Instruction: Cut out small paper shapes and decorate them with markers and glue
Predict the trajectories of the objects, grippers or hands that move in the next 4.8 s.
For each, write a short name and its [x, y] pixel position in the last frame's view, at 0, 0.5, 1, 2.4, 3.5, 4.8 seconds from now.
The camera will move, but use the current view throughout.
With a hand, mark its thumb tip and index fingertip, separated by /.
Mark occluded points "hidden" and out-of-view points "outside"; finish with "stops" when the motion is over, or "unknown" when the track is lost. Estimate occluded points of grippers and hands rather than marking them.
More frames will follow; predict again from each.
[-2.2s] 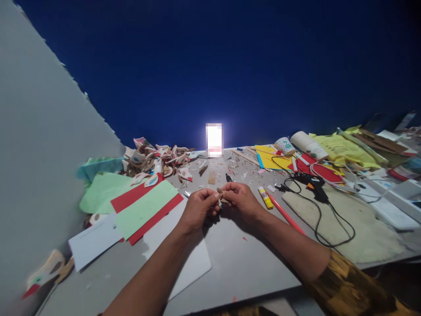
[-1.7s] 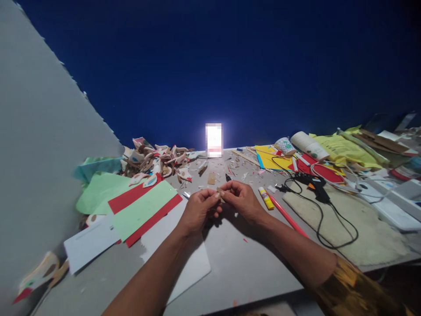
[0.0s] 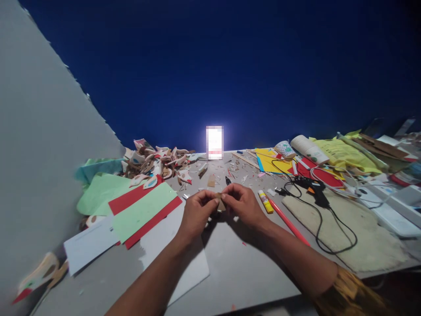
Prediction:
small brown cardboard piece: [220, 203] [219, 203] [218, 205] [220, 204] [216, 199] [190, 179]
black-handled scissors: hidden hidden hidden hidden [211, 211] [199, 210]
left hand: [221, 201]/[220, 200] [218, 199]/[217, 198] [220, 197]/[217, 202] [224, 205]/[221, 206] [217, 195]/[211, 198] [190, 181]/[185, 182]
right hand: [222, 196]/[223, 198] [223, 200]/[220, 199] [225, 201]/[219, 203] [222, 195]/[225, 204] [233, 180]/[231, 186] [204, 224]/[212, 217]

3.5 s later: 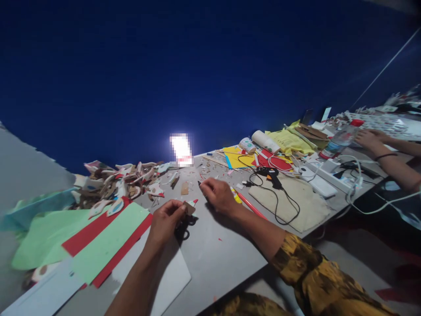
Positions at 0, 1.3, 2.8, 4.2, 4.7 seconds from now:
small brown cardboard piece: [189, 209] [160, 196] [156, 198] [160, 200] [160, 202]
black-handled scissors: [185, 221] [174, 224] [173, 216] [174, 220] [173, 222]
left hand: [188, 205]/[184, 208] [159, 198]/[155, 200] [157, 202]/[154, 204] [161, 204]/[157, 207] [160, 206]/[155, 209]
right hand: [202, 187]/[202, 193] [182, 235]/[190, 226] [174, 227]/[183, 230] [174, 228]/[188, 233] [174, 231]/[187, 237]

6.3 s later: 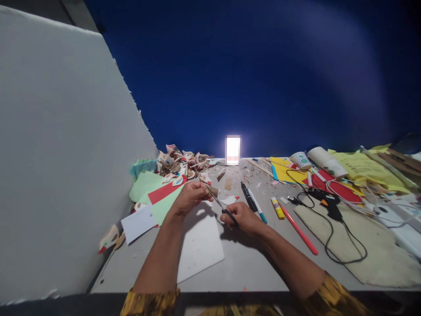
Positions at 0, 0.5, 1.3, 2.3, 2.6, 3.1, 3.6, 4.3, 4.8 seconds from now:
small brown cardboard piece: [212, 190] [210, 195] [230, 197] [222, 191] [216, 189] stops
black-handled scissors: [223, 209] [223, 213] [245, 188] [234, 192] [226, 202] [225, 205] [227, 200] [225, 203] [224, 205]
left hand: [210, 193]/[206, 194] [206, 199]/[205, 200] [231, 197]/[228, 200] [225, 194]/[220, 194] [220, 190]/[215, 192] [217, 193]/[215, 193] [219, 190]/[214, 190] stops
right hand: [220, 218]/[230, 225] [219, 223]/[231, 228] [230, 198]/[235, 195] [229, 198]/[228, 206] [223, 211]/[230, 220] [222, 216]/[231, 224] [223, 210]/[230, 220] [220, 214]/[228, 221] [220, 216]/[230, 223]

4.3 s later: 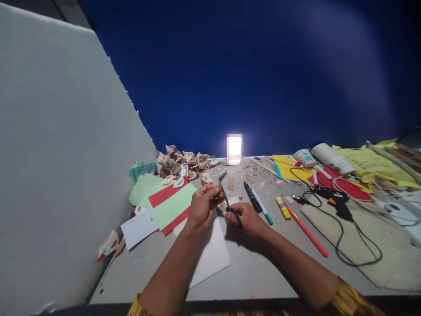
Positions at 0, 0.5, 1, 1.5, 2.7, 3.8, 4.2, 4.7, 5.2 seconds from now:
small brown cardboard piece: [220, 192] [220, 193] [222, 195] [232, 201] [232, 195] [230, 193] [227, 197] [235, 201] [243, 204]
black-handled scissors: [228, 205] [228, 207] [233, 200] [243, 192] [251, 217] [246, 222] [259, 214] [263, 215] [259, 196]
left hand: [222, 189]/[217, 191] [220, 190]/[218, 192] [223, 191]/[220, 193] [235, 203]/[231, 203] [231, 194]/[227, 197] [232, 196]/[227, 198] [230, 196]/[226, 198] [242, 215]/[243, 220] [245, 206]/[240, 206]
right hand: [224, 217]/[233, 224] [224, 219]/[234, 226] [226, 208]/[235, 220] [231, 204]/[232, 205] [246, 234]/[249, 242] [244, 240]/[247, 247] [256, 226]/[258, 236] [258, 224]/[261, 232] [244, 209]/[247, 204]

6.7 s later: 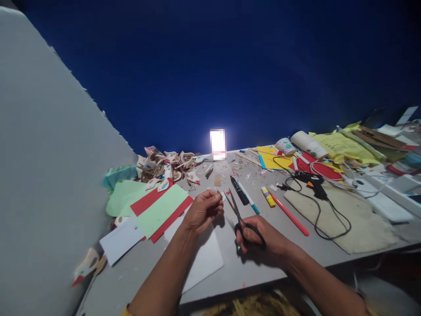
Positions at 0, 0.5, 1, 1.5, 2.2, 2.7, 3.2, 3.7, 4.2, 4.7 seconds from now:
small brown cardboard piece: [220, 193] [219, 194] [220, 194] [220, 195] [220, 195] [221, 195] [224, 196] [224, 197] [233, 208] [234, 211]
left hand: [223, 197]/[217, 201] [221, 197]/[216, 202] [222, 197]/[216, 203] [221, 197]/[218, 202] [222, 197]/[219, 201] [223, 198]/[219, 201] [227, 200]/[224, 204] [229, 201]/[225, 205] [235, 210]/[231, 211] [238, 213]/[234, 215]
right hand: [237, 234]/[239, 244] [237, 243]/[241, 250] [239, 243]/[241, 251] [239, 244]/[240, 252] [239, 244]/[241, 253] [239, 244]/[240, 253] [237, 238]/[240, 250] [239, 238]/[244, 252] [237, 234]/[243, 242] [234, 237]/[240, 237]

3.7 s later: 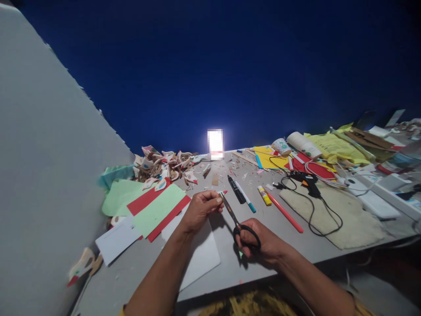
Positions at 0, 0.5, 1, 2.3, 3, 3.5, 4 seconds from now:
small brown cardboard piece: [221, 196] [230, 206] [231, 209] hidden hidden [224, 196] [223, 201]
black-handled scissors: [236, 223] [239, 219] [232, 218] [221, 211] stops
left hand: [226, 200]/[222, 204] [232, 208]/[228, 210] [235, 211]/[231, 213] [212, 197]/[216, 199] [230, 199]/[227, 202] [226, 199]/[224, 201] [226, 202]/[223, 205]
right hand: [235, 235]/[241, 249] [234, 232]/[240, 240] [231, 235]/[237, 235] [234, 189]/[242, 193] [236, 177]/[239, 181] [225, 191]/[224, 195] [222, 198]/[225, 200]

